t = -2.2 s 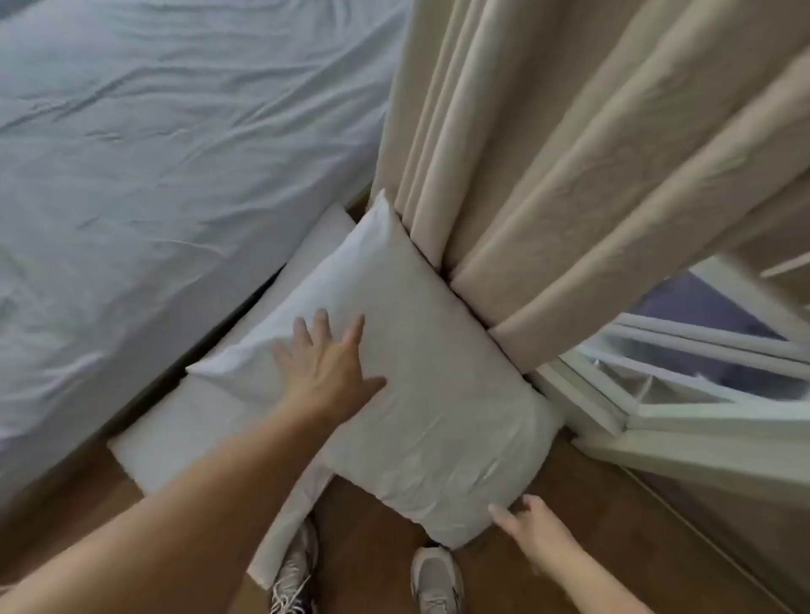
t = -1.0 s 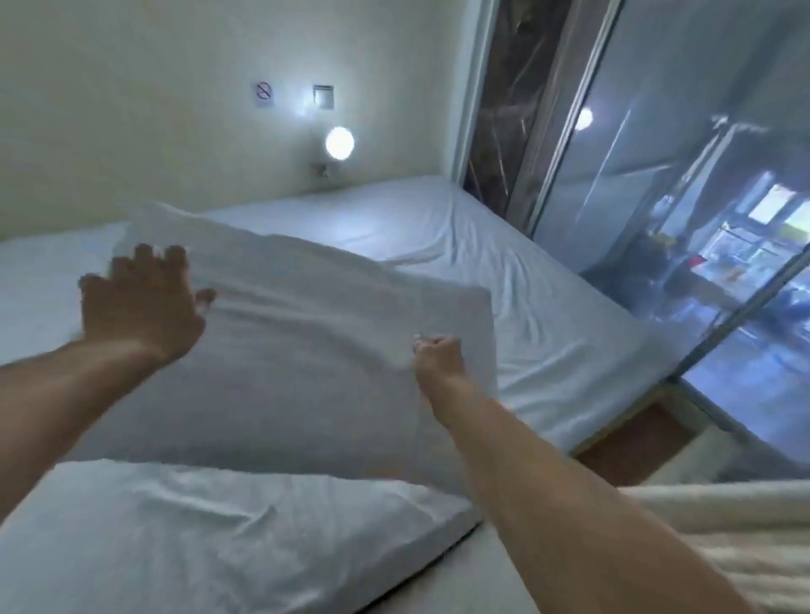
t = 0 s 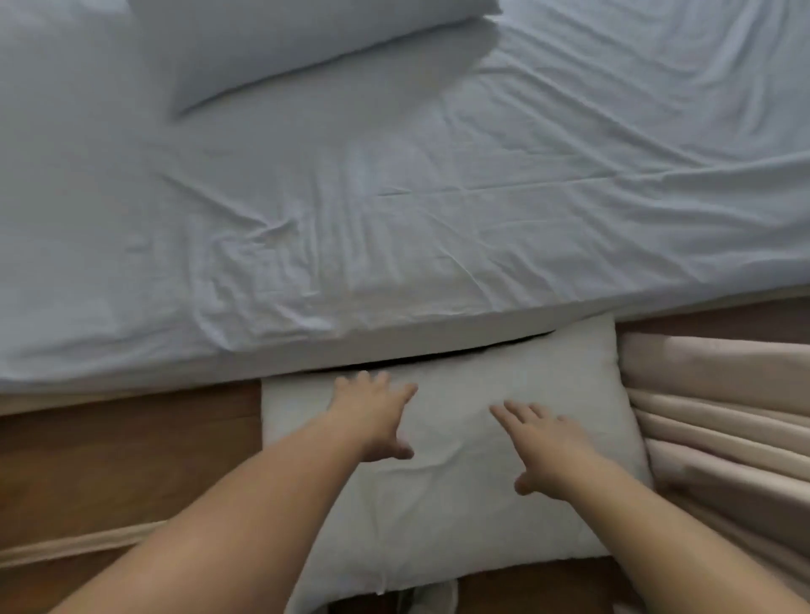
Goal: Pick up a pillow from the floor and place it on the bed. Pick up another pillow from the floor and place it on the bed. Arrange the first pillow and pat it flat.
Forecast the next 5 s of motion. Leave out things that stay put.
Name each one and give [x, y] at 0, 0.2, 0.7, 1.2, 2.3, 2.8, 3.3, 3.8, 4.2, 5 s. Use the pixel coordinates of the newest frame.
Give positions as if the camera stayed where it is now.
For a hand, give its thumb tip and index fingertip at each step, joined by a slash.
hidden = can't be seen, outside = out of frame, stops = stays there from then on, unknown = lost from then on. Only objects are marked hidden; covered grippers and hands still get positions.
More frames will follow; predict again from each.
white pillow: [297, 32] [297, 32] [297, 32] [297, 32] [297, 32] [321, 29] outside outside outside outside
white pillow: [456, 462] [456, 462] [426, 483] outside hidden hidden hidden hidden hidden hidden
left hand: [414, 448]/[411, 376] [405, 478]/[404, 393] [368, 479]/[376, 467] outside outside outside outside outside outside outside
right hand: [514, 480]/[495, 398] [479, 460]/[460, 379] [497, 466]/[488, 459] outside outside outside outside outside outside outside

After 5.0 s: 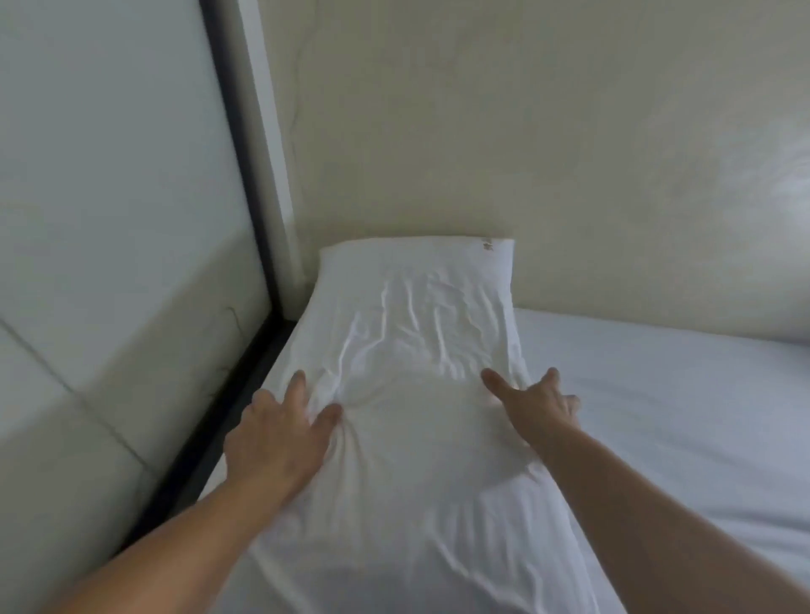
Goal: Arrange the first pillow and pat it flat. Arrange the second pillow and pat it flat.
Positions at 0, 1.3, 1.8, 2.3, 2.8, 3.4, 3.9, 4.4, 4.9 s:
white pillow: [418, 424] [378, 479] [389, 500] stops
left hand: [335, 398]/[300, 372] [327, 480]/[289, 431] outside/[404, 557] unknown
right hand: [484, 369]/[546, 372] [448, 481]/[499, 443] outside unknown

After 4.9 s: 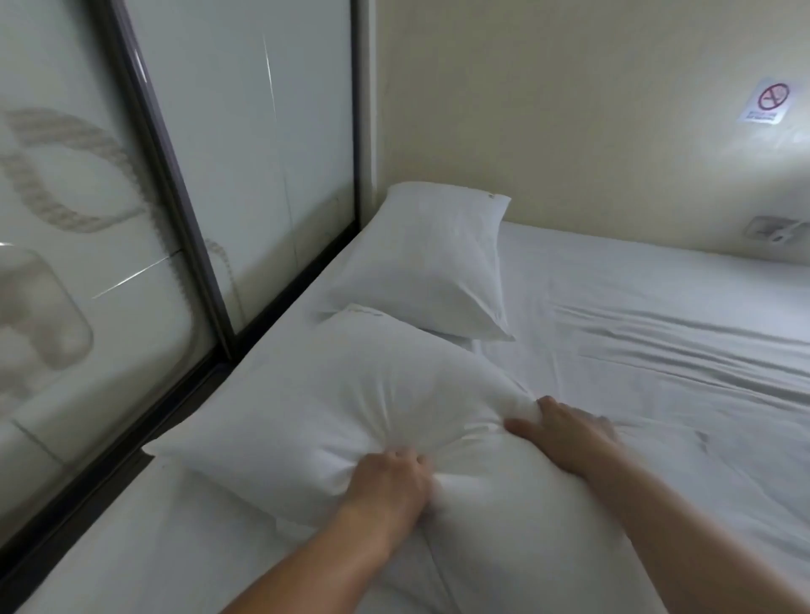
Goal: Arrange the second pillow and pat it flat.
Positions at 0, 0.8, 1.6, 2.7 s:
white pillow: [424, 462] [337, 487] [311, 528] [303, 550]
left hand: [412, 468]/[415, 454] [259, 444]/[222, 451] [293, 386]/[259, 359] [307, 530]/[298, 454]
right hand: [509, 418]/[540, 416] [413, 471]/[444, 491] [428, 436]/[486, 418] [343, 560]/[367, 482]

